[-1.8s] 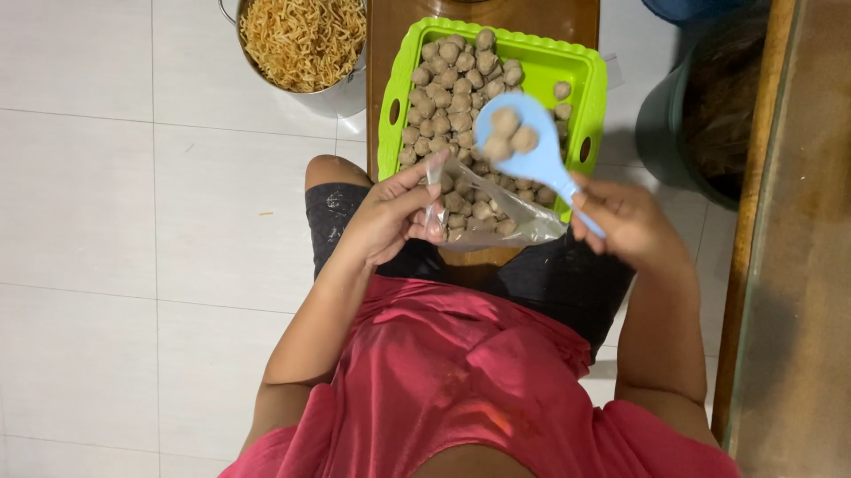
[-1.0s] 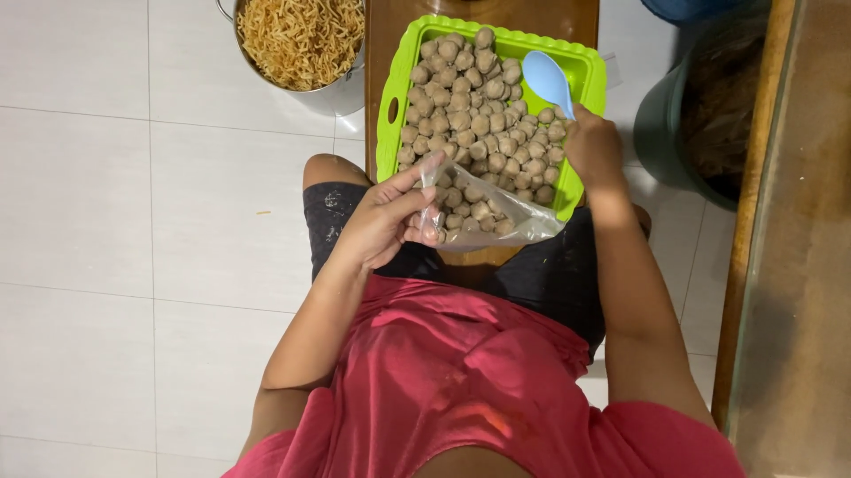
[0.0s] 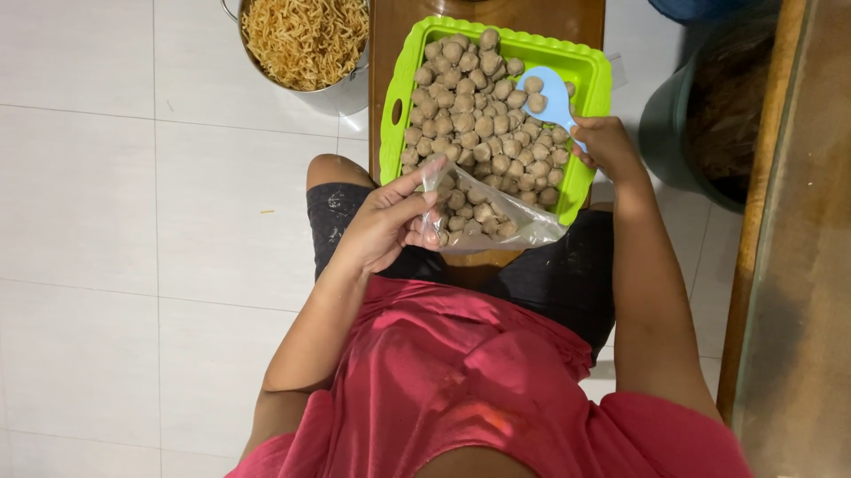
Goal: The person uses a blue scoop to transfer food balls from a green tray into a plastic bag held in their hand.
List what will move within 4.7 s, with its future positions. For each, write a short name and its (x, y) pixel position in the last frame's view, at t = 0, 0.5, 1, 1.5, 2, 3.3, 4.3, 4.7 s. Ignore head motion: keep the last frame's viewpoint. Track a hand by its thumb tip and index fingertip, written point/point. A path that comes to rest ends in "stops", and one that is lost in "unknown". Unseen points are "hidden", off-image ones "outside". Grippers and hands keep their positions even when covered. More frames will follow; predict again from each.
blue plastic scoop: (551, 102) (559, 110) (570, 91) (541, 76) (539, 100) (538, 134) (543, 95) (545, 109)
right hand: (572, 132)/(573, 118) (591, 153)/(588, 134) (593, 159)/(588, 129) (562, 120)/(566, 91) (553, 124)/(555, 113) (568, 195)/(565, 185) (559, 121)/(557, 113) (579, 154)/(576, 134)

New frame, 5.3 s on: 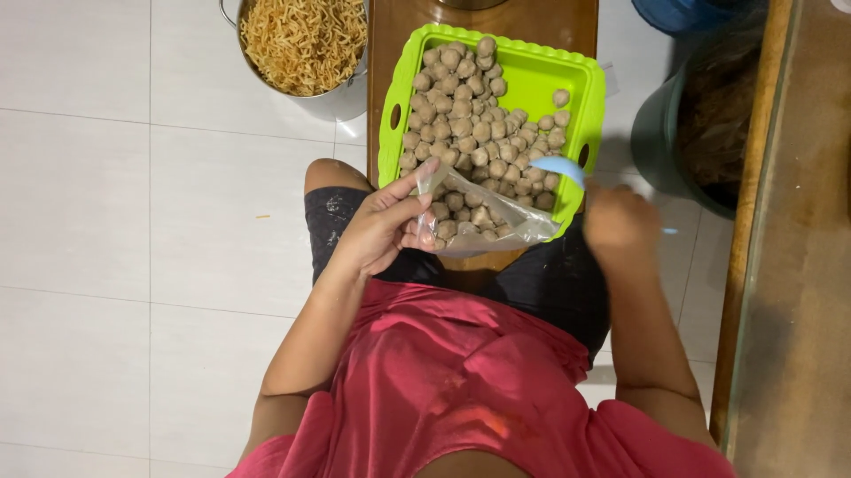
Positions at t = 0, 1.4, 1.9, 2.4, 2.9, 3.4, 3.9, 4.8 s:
blue plastic scoop: (565, 169) (558, 94) (549, 103) (551, 105) (544, 130) (530, 147) (553, 89) (550, 106)
right hand: (595, 191)/(597, 188) (573, 130)/(576, 113) (558, 129)/(562, 120) (561, 133)/(564, 124) (578, 177)/(571, 159) (566, 210)/(559, 186) (569, 129)/(571, 117) (572, 140)/(573, 129)

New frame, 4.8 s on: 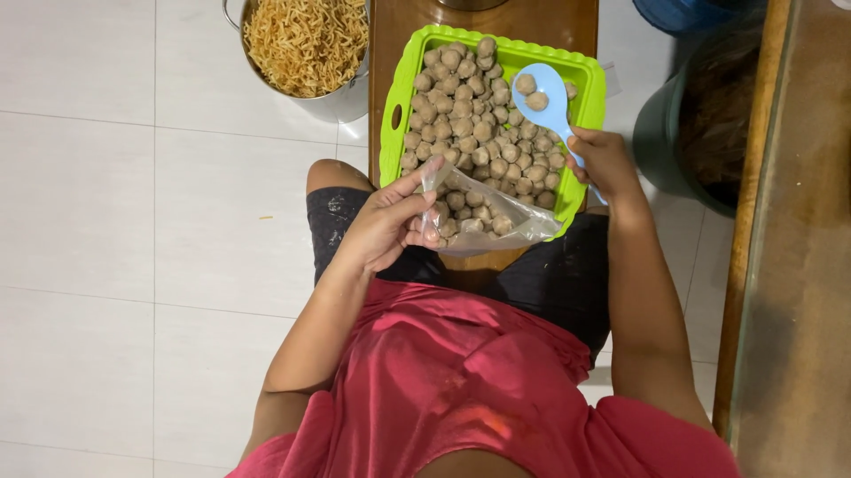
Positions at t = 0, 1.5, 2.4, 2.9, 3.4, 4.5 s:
blue plastic scoop: (548, 106) (548, 228) (574, 231) (566, 230) (577, 229) (575, 226)
clear plastic bag: (481, 215) (850, 362) outside stops
left hand: (433, 198)/(438, 163) outside outside unknown
right hand: (570, 140)/(571, 129) (545, 259)/(538, 242) (553, 262)/(542, 255) (546, 264)/(537, 248) (555, 261)/(545, 247) (559, 260)/(547, 248)

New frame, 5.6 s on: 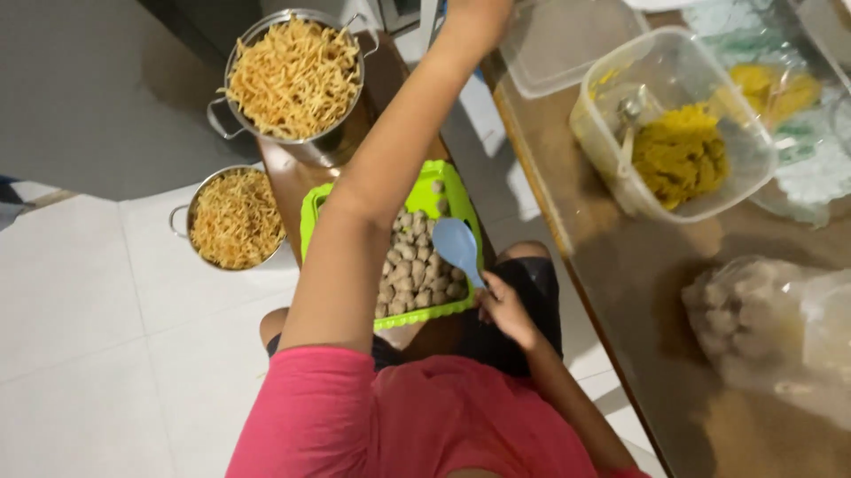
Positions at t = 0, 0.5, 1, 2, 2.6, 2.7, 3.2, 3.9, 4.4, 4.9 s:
blue plastic scoop: (459, 248) (464, 237) (452, 216) (403, 224) stops
clear plastic bag: hidden hidden (446, 65) (320, 325) (357, 317) (356, 314) (368, 306) (363, 331) (345, 337) (323, 308)
right hand: (480, 289)/(480, 271) (480, 279)/(482, 261) (475, 248)/(473, 229) (380, 303)/(370, 298) (376, 328)/(378, 322) (378, 329)/(381, 321) (413, 293)/(415, 285) (391, 298)/(377, 307) (390, 339)/(347, 292) (380, 302)/(347, 290)

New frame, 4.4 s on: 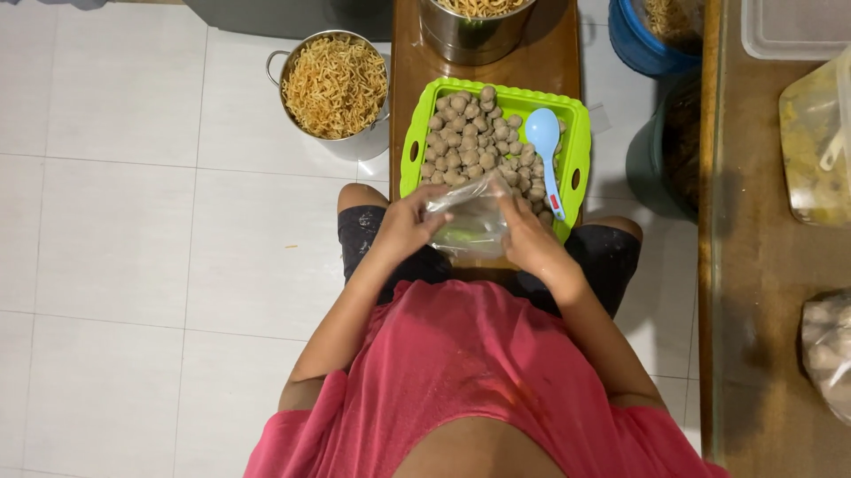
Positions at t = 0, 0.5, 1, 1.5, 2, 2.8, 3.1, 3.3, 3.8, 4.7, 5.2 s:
blue plastic scoop: (544, 141) (544, 141) (546, 133) (547, 134) (559, 193) (551, 122) (532, 146) (531, 148) (529, 155) (517, 174) (464, 201)
clear plastic bag: (468, 219) (470, 180) (455, 206) (422, 213) (425, 205) (425, 206) (426, 205) (427, 205) (429, 205) (457, 207) (453, 210)
left hand: (451, 212)/(444, 183) (425, 189)/(438, 160) (408, 196)/(420, 176) (369, 194)/(381, 179) (370, 186)/(381, 176) (370, 186)/(383, 173) (369, 187)/(383, 173) (371, 184)/(385, 170) (378, 182)/(391, 169) (414, 180)/(423, 175) (425, 194)/(427, 189)
right hand: (508, 238)/(490, 176) (524, 196)/(504, 170) (541, 188)/(537, 176) (556, 183)/(562, 178) (582, 234)/(583, 216) (570, 169)/(572, 153) (550, 179)/(549, 168) (549, 178)/(548, 168) (554, 182)/(553, 172) (574, 213)/(566, 198) (501, 241)/(497, 235)

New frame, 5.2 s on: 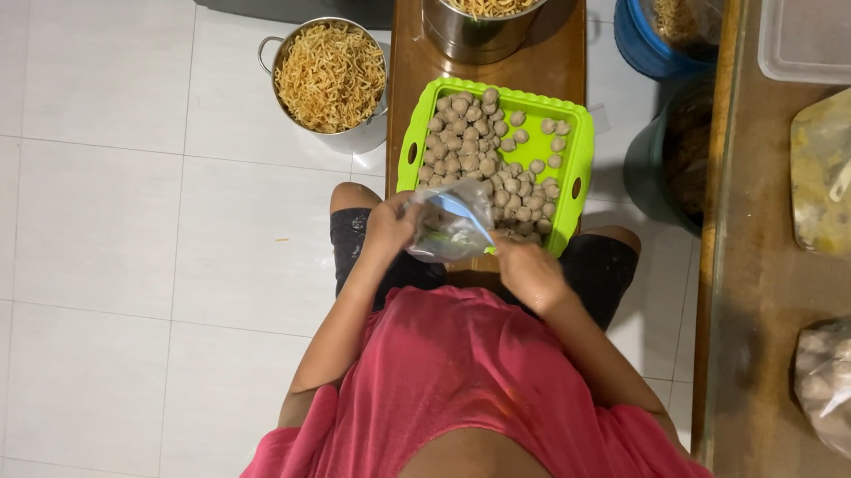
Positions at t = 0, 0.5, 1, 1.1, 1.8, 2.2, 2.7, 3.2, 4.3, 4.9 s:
blue plastic scoop: (461, 212) (560, 141) (527, 139) (526, 147) (524, 150) (522, 152) (526, 147) (534, 160) (524, 138) (538, 139)
right hand: (497, 255)/(493, 246) (576, 179)/(579, 172) (547, 173)/(549, 163) (545, 179)/(546, 170) (540, 178)/(541, 170) (541, 180)/(542, 172) (544, 179)/(546, 170) (563, 195)/(563, 186) (547, 164)/(546, 156) (565, 170)/(567, 170)

